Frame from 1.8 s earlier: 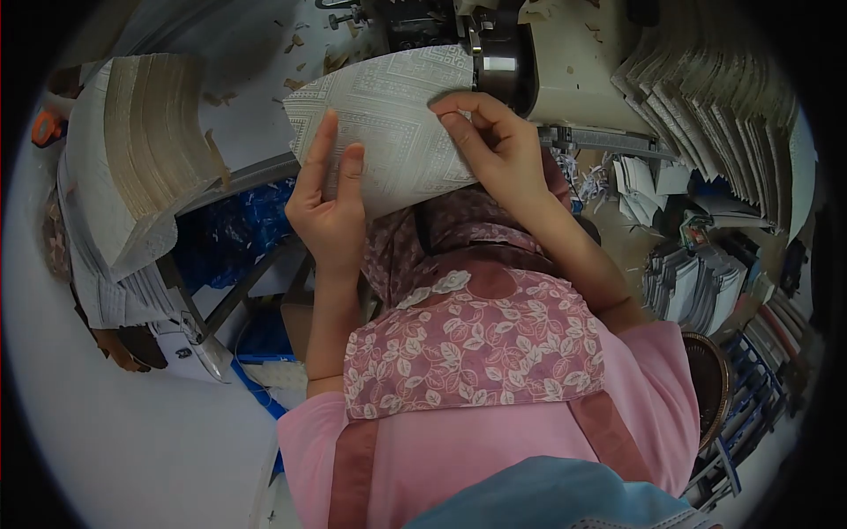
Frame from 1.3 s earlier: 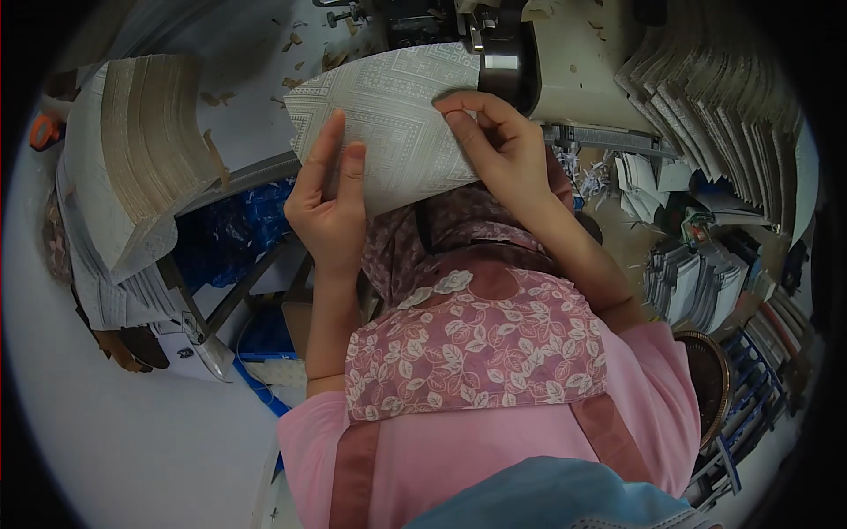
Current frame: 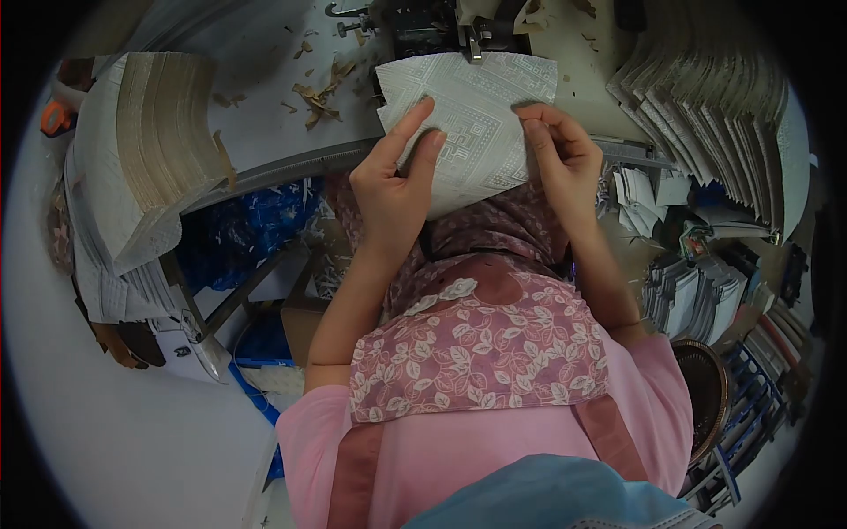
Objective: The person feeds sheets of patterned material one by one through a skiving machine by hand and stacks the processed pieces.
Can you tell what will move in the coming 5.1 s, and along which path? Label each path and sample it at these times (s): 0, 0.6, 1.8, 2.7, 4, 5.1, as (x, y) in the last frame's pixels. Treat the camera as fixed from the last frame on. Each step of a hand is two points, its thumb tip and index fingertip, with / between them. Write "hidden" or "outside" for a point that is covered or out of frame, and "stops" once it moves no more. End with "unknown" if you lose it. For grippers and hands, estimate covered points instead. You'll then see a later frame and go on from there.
white patterned sheet: (466, 126) (497, 129) (559, 132) (442, 160) (401, 131) (490, 123)
left hand: (439, 138)/(426, 103) (464, 131)/(455, 102) (529, 139)/(530, 109) (454, 238)/(429, 195) (358, 145)/(348, 118) (452, 132)/(449, 106)
right hand: (531, 123)/(521, 111) (556, 129)/(549, 116) (605, 160)/(600, 146) (570, 198)/(608, 127) unknown

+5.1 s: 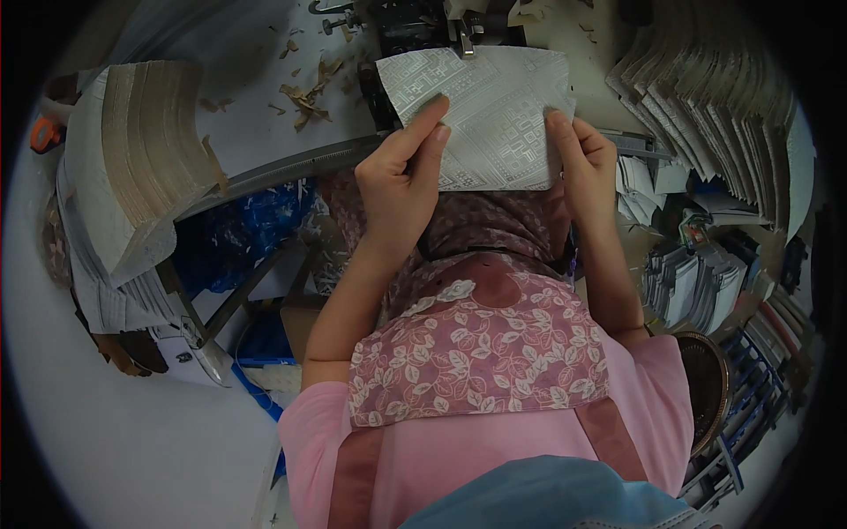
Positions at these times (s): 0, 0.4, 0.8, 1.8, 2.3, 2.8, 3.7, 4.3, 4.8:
white patterned sheet: (484, 119) (529, 118) (556, 123) hidden hidden hidden hidden hidden hidden
white patterned sheet: (87, 179) (87, 179) (87, 179) (87, 179) (87, 179) (96, 143) (59, 186) (388, 147) (382, 132)
left hand: (444, 132)/(440, 105) (490, 127)/(489, 100) (516, 144)/(531, 114) (117, 235)/(79, 187) (61, 175)/(50, 159) (76, 128)/(75, 139) unknown
right hand: (554, 116)/(537, 126) (594, 127)/(575, 133) (607, 143)/(587, 155) unknown

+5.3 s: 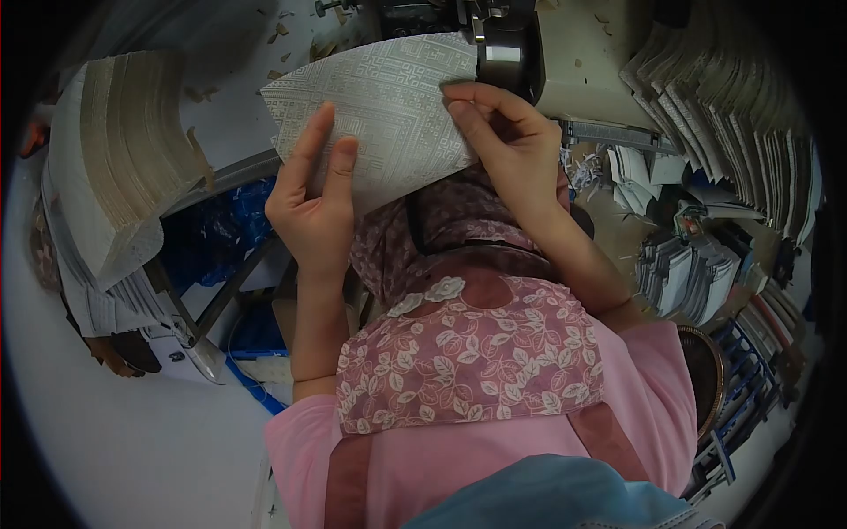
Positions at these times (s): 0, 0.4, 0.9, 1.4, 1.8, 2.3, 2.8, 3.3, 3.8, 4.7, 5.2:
white patterned sheet: (381, 119) (380, 120) (416, 115) (452, 112) (480, 115) (530, 117) (577, 131) (611, 217) (464, 192) (397, 149) (385, 125)
left hand: (354, 141)/(325, 109) (353, 142)/(327, 110) (392, 138)/(365, 99) (424, 137)/(400, 97) (440, 135)/(417, 93) (491, 126)/(480, 88) (538, 164)/(562, 131) (557, 256)/(574, 252) (592, 320)/(600, 309) (346, 170)/(287, 131) (339, 154)/(319, 119)
right hand: (455, 109)/(453, 92) (457, 109)/(454, 91) (493, 107)/(489, 88) (532, 107)/(529, 90) (556, 111)/(552, 93) (604, 127)/(602, 109) (615, 154)/(614, 138) (622, 187)/(624, 173) (549, 340)/(569, 245) (461, 161)/(475, 131) (447, 121)/(441, 110)

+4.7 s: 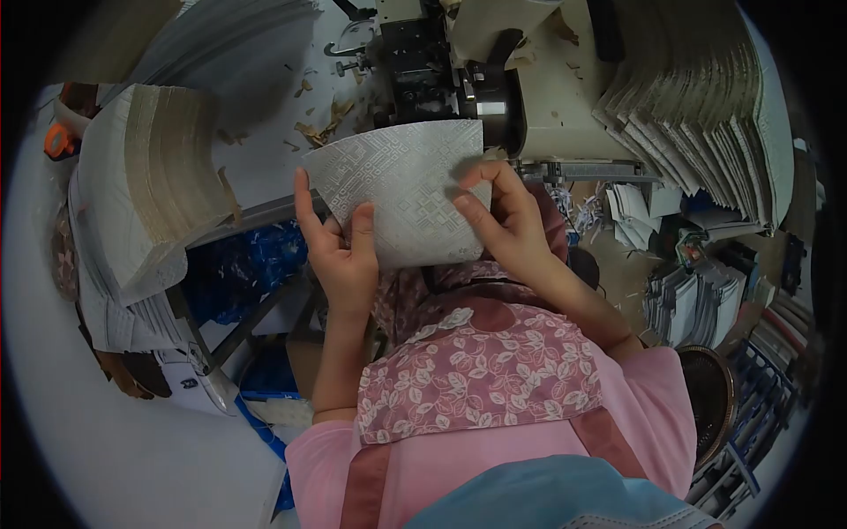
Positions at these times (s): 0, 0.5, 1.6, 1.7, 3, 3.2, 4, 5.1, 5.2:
white patterned sheet: (408, 192) (398, 175) (401, 171) (401, 171) (471, 157) (487, 155) (536, 155) (772, 112) (761, 99)
left hand: (367, 208)/(319, 174) (361, 195)/(344, 166) (364, 185)/(352, 161) (364, 184)/(353, 160) (437, 169)/(429, 143) (447, 172)/(438, 147) (502, 165)/(498, 141) (71, 150)/(67, 151) (86, 155)/(81, 164)
right hand: (460, 201)/(470, 175) (448, 168)/(443, 160) (459, 165)/(447, 156) (459, 166)/(447, 156) (527, 157)/(516, 146) (540, 158)/(531, 147) (586, 168)/(579, 154) unknown

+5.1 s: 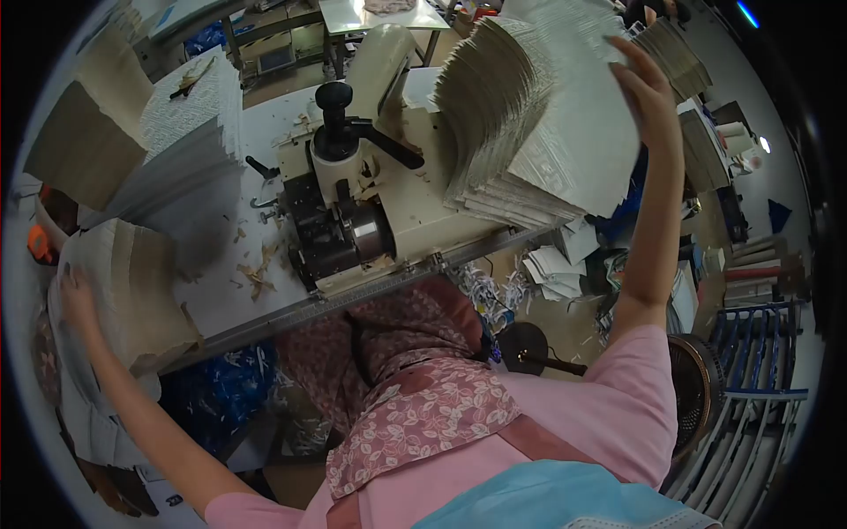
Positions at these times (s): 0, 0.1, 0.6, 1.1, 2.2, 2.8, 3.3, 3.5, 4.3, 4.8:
white patterned sheet: (576, 112) (575, 108) (573, 105) (569, 154) stops
white patterned sheet: (90, 298) (90, 298) (81, 287) (211, 293) (308, 291) (315, 290) (340, 282) (349, 278) (413, 255) (325, 316)
left hand: (68, 257)/(62, 256) (75, 267)/(69, 274) (80, 268)/(67, 284) (172, 338)/(156, 329) (289, 310)/(276, 294) (297, 307)/(285, 291) (320, 297)/(310, 279) (328, 293)/(317, 274) (386, 269)/(383, 252) (440, 345)/(446, 335)
right hand: (620, 62)/(617, 38) (588, 62)/(583, 43) (590, 61)/(586, 39) (375, 283)/(365, 241) (346, 279)/(341, 269) (353, 275)/(348, 265) (377, 262)/(371, 250) (385, 259)/(379, 248) (451, 252)/(450, 240) (366, 304)/(355, 293)

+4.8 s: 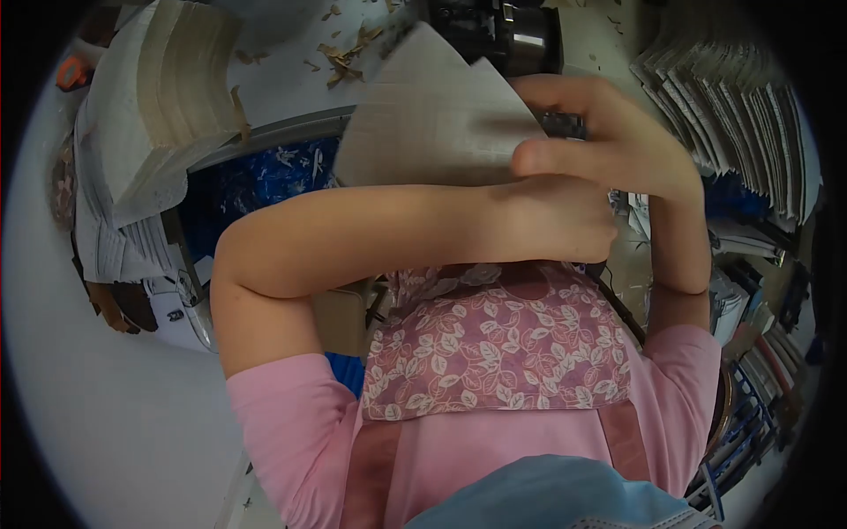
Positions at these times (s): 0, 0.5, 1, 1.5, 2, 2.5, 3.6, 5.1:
white patterned sheet: (430, 126) (442, 98) (425, 81) (429, 77) (452, 76) (519, 80) (553, 85) hidden
left hand: (569, 229)/(581, 220) (401, 119)/(372, 93) (386, 97)/(364, 62) (389, 86)/(373, 59) (419, 85)/(406, 55) (483, 88)/(474, 59) (517, 85)/(512, 58) unknown
right hand: (530, 128)/(509, 105) (501, 116)/(506, 83) (488, 87)/(486, 72) (495, 80)/(487, 65) (522, 79)/(513, 66) (584, 91)/(575, 77) (611, 104)/(605, 92) unknown

